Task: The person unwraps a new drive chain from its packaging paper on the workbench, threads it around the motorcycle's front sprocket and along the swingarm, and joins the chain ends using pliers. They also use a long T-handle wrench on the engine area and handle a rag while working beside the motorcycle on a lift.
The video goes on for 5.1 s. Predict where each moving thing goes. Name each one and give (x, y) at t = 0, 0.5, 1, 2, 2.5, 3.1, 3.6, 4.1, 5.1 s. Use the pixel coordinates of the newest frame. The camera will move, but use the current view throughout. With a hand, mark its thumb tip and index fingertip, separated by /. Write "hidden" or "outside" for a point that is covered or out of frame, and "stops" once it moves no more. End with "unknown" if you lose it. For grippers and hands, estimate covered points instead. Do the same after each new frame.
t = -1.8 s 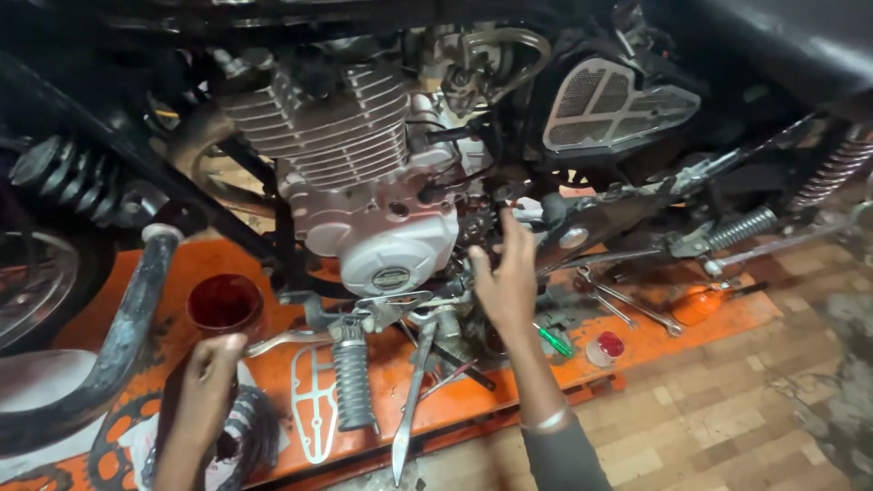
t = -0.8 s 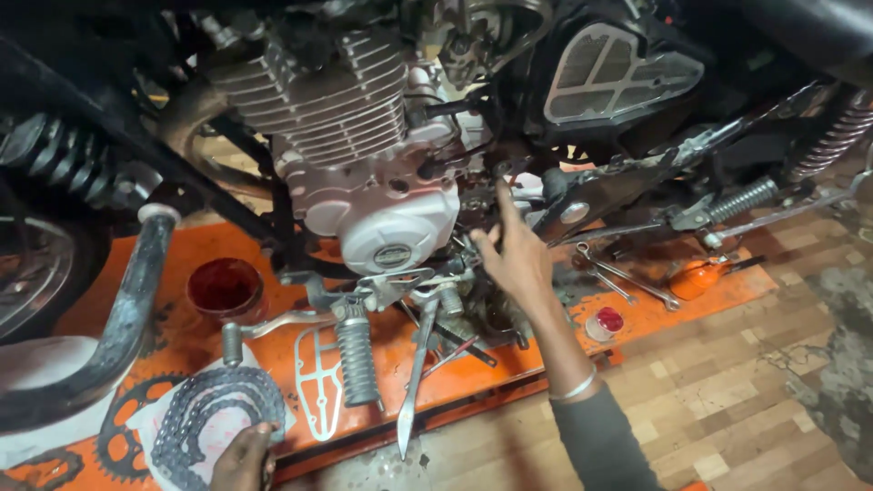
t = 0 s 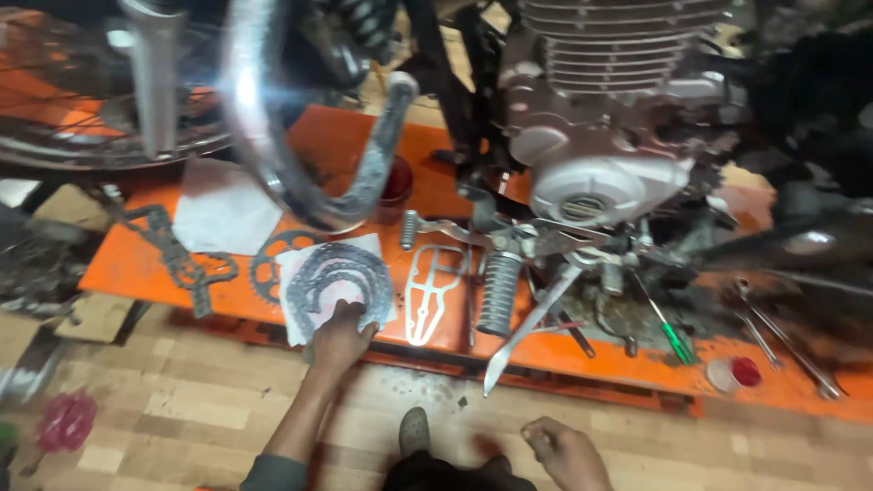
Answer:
new silver drive chain: (338, 284) (344, 295) (344, 295) (343, 273) (284, 332) outside outside outside outside
small dirty grey rag: hidden (489, 403) hidden hidden outside outside hidden hidden hidden
left hand: (377, 325)/(362, 309) (456, 410)/(480, 416) (313, 319)/(290, 317) (316, 245)/(306, 252) (235, 343)/(205, 328) outside/(665, 483) outside outside outside
right hand: (530, 435)/(530, 435) (510, 418)/(502, 400) (412, 438)/(398, 421) (475, 455)/(471, 440) outside outside outside outside outside

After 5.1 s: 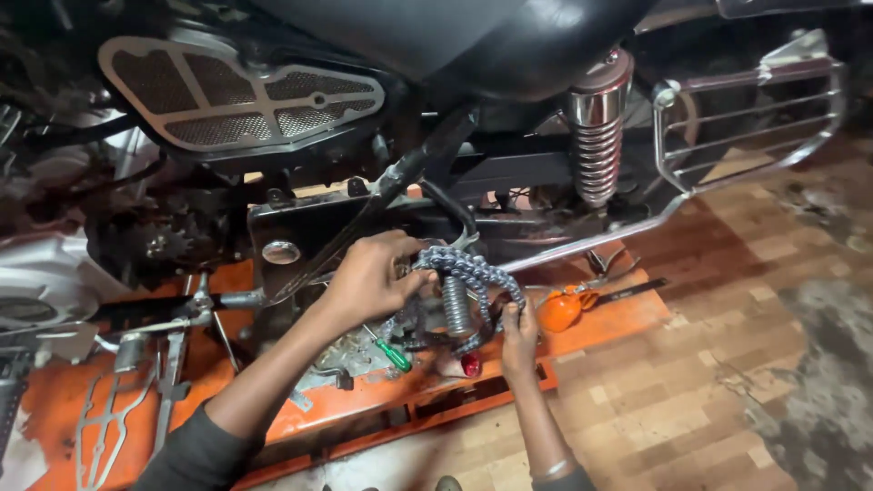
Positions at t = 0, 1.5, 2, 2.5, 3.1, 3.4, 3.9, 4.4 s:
new silver drive chain: (464, 280) (499, 229) (388, 234) (335, 321) (407, 354) (421, 346) (437, 323) (437, 323)
small dirty grey rag: hidden hidden hidden hidden hidden hidden (363, 459) (287, 470)
right hand: (511, 303)/(503, 303) (618, 252)/(615, 239) (603, 297)/(594, 292) (496, 330)/(491, 333) (423, 368)/(441, 342) (439, 339)/(445, 329) (370, 481)/(367, 467) outside/(303, 490)

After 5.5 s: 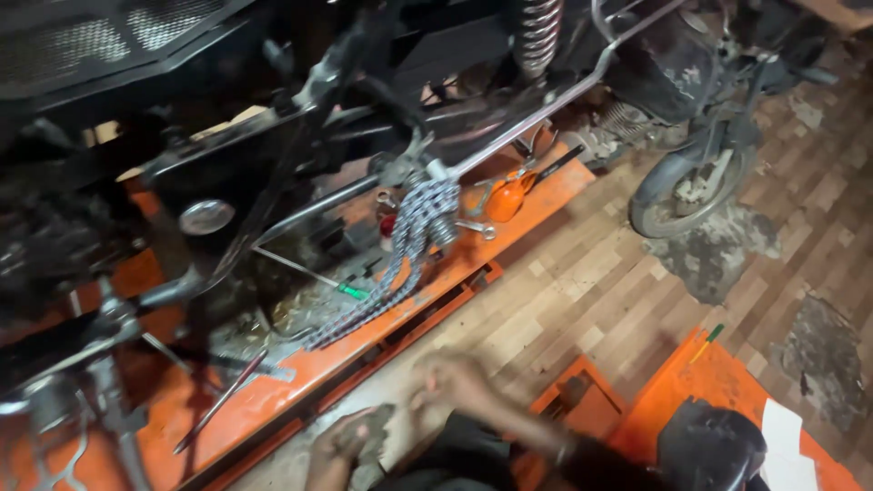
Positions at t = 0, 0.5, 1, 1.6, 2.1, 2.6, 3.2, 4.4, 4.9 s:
new silver drive chain: (402, 259) (402, 259) (402, 259) (402, 259) (402, 259) (402, 259) (402, 259) (329, 300) (294, 300)
metal pliers: (539, 143) hidden hidden (422, 356) outside (322, 487) (412, 382) (315, 445) outside
small dirty grey rag: (374, 430) hidden hidden (444, 401) outside outside outside (95, 462) (95, 462)
right hand: (417, 403)/(434, 385) (540, 137)/(533, 131) (570, 129)/(574, 124) (444, 353)/(446, 350) outside (343, 447)/(332, 464) (419, 346)/(407, 359) (398, 489)/(347, 429) outside/(250, 467)

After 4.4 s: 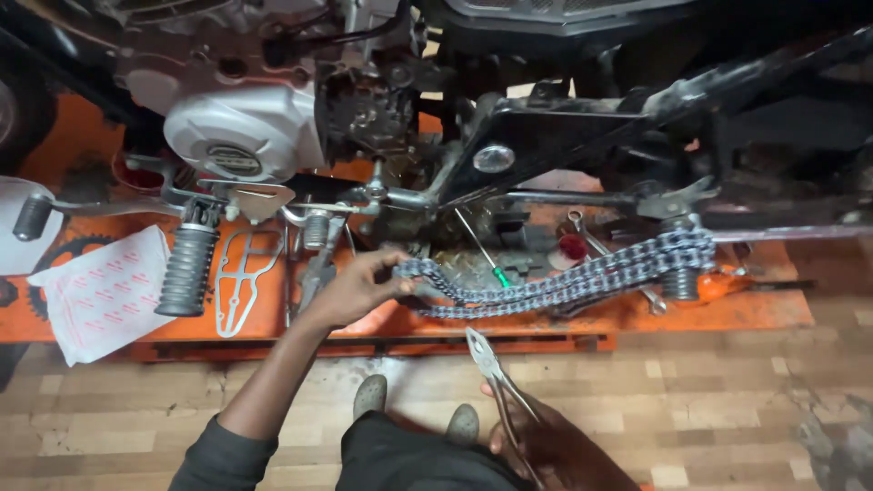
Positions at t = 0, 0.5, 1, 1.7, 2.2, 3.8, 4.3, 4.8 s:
new silver drive chain: (566, 284) (535, 266) (552, 269) (552, 259) (557, 260) (559, 247) (562, 244) (567, 253)
metal pliers: (499, 385) (427, 354) (429, 359) (438, 353) (443, 358) hidden hidden (464, 339)
left hand: (412, 285)/(418, 278) (406, 285)/(422, 285) (411, 284)/(426, 288) (418, 282)/(428, 283) (422, 285)/(434, 282) (428, 282)/(436, 261) (432, 294)/(428, 274) (439, 268)/(427, 257)
right hand: (512, 467)/(491, 389) (433, 443)/(423, 362) (438, 448)/(425, 361) (454, 428)/(428, 372) (456, 436)/(434, 381) unknown

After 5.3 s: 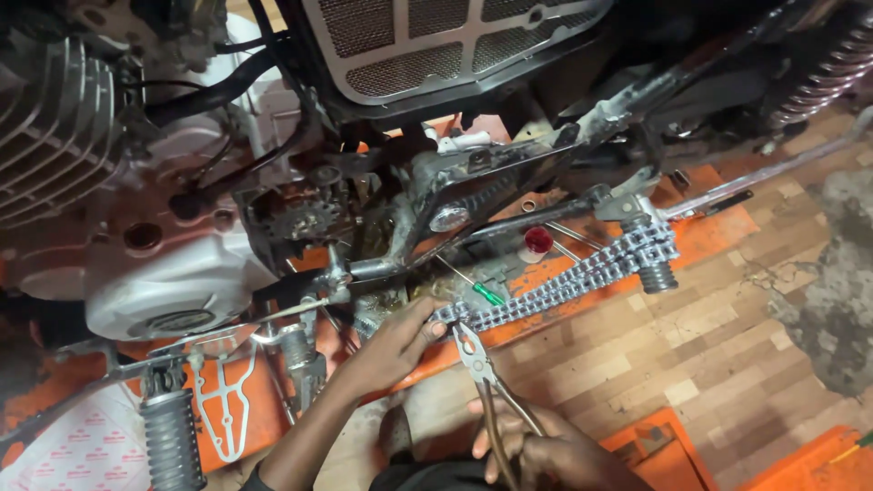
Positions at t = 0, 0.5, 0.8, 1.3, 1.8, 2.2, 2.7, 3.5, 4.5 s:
new silver drive chain: (566, 284) (566, 286) (570, 289) (566, 296) (552, 283) (550, 285) (548, 304) (560, 311) (568, 308)
metal pliers: (487, 382) (489, 389) (489, 390) (502, 394) (472, 402) (486, 383) hidden hidden hidden
left hand: (444, 325)/(449, 310) (447, 333)/(454, 312) (449, 334)/(455, 311) (447, 314)/(456, 305) (436, 316)/(445, 287) (420, 311)/(418, 298) (418, 322)/(415, 310) (419, 343)/(427, 329) (419, 330)/(431, 316)
right hand: (525, 458)/(475, 409) (506, 448)/(479, 415) (506, 455)/(478, 418) (499, 433)/(493, 409) (470, 422)/(463, 410) (478, 384)/(474, 379) (507, 318)/(521, 300) (434, 359)/(437, 353) (442, 342)/(446, 331)

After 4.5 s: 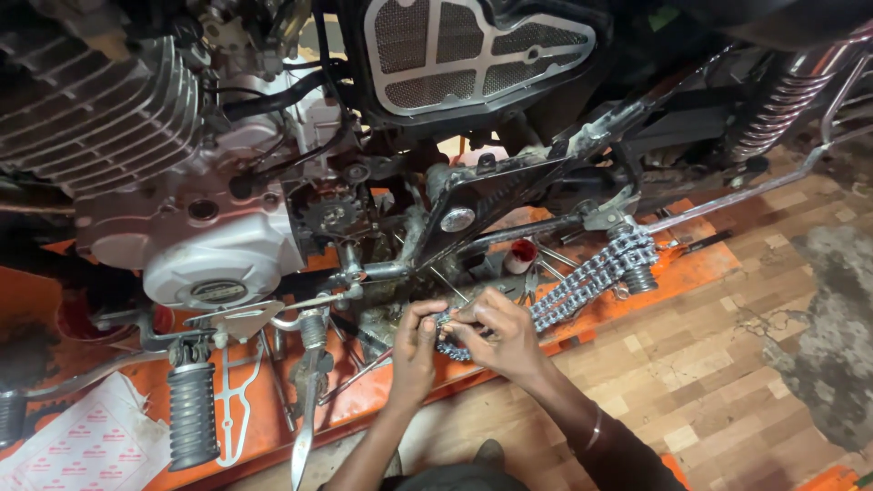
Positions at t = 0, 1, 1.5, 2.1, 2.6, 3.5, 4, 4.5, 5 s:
new silver drive chain: (566, 297) (566, 294) (565, 298) (559, 315) (536, 309) (546, 324) (560, 307) stops
metal pliers: hidden hidden hidden hidden hidden hidden (547, 372) (411, 442) (408, 443)
left hand: (432, 319)/(442, 309) (425, 331)/(424, 331) (428, 339)/(420, 335) (414, 334)/(432, 323) (425, 332)/(432, 308) (432, 353)/(443, 330) (434, 331)/(449, 323) (448, 363)/(464, 347) (450, 384)/(462, 362)
right hand: (453, 327)/(457, 316) (453, 327)/(441, 308) (448, 331)/(437, 313) (448, 334)/(453, 328) (421, 342)/(450, 321) (520, 337)/(531, 326) (542, 370)/(540, 395) outside/(402, 436) (360, 489)/(389, 434)

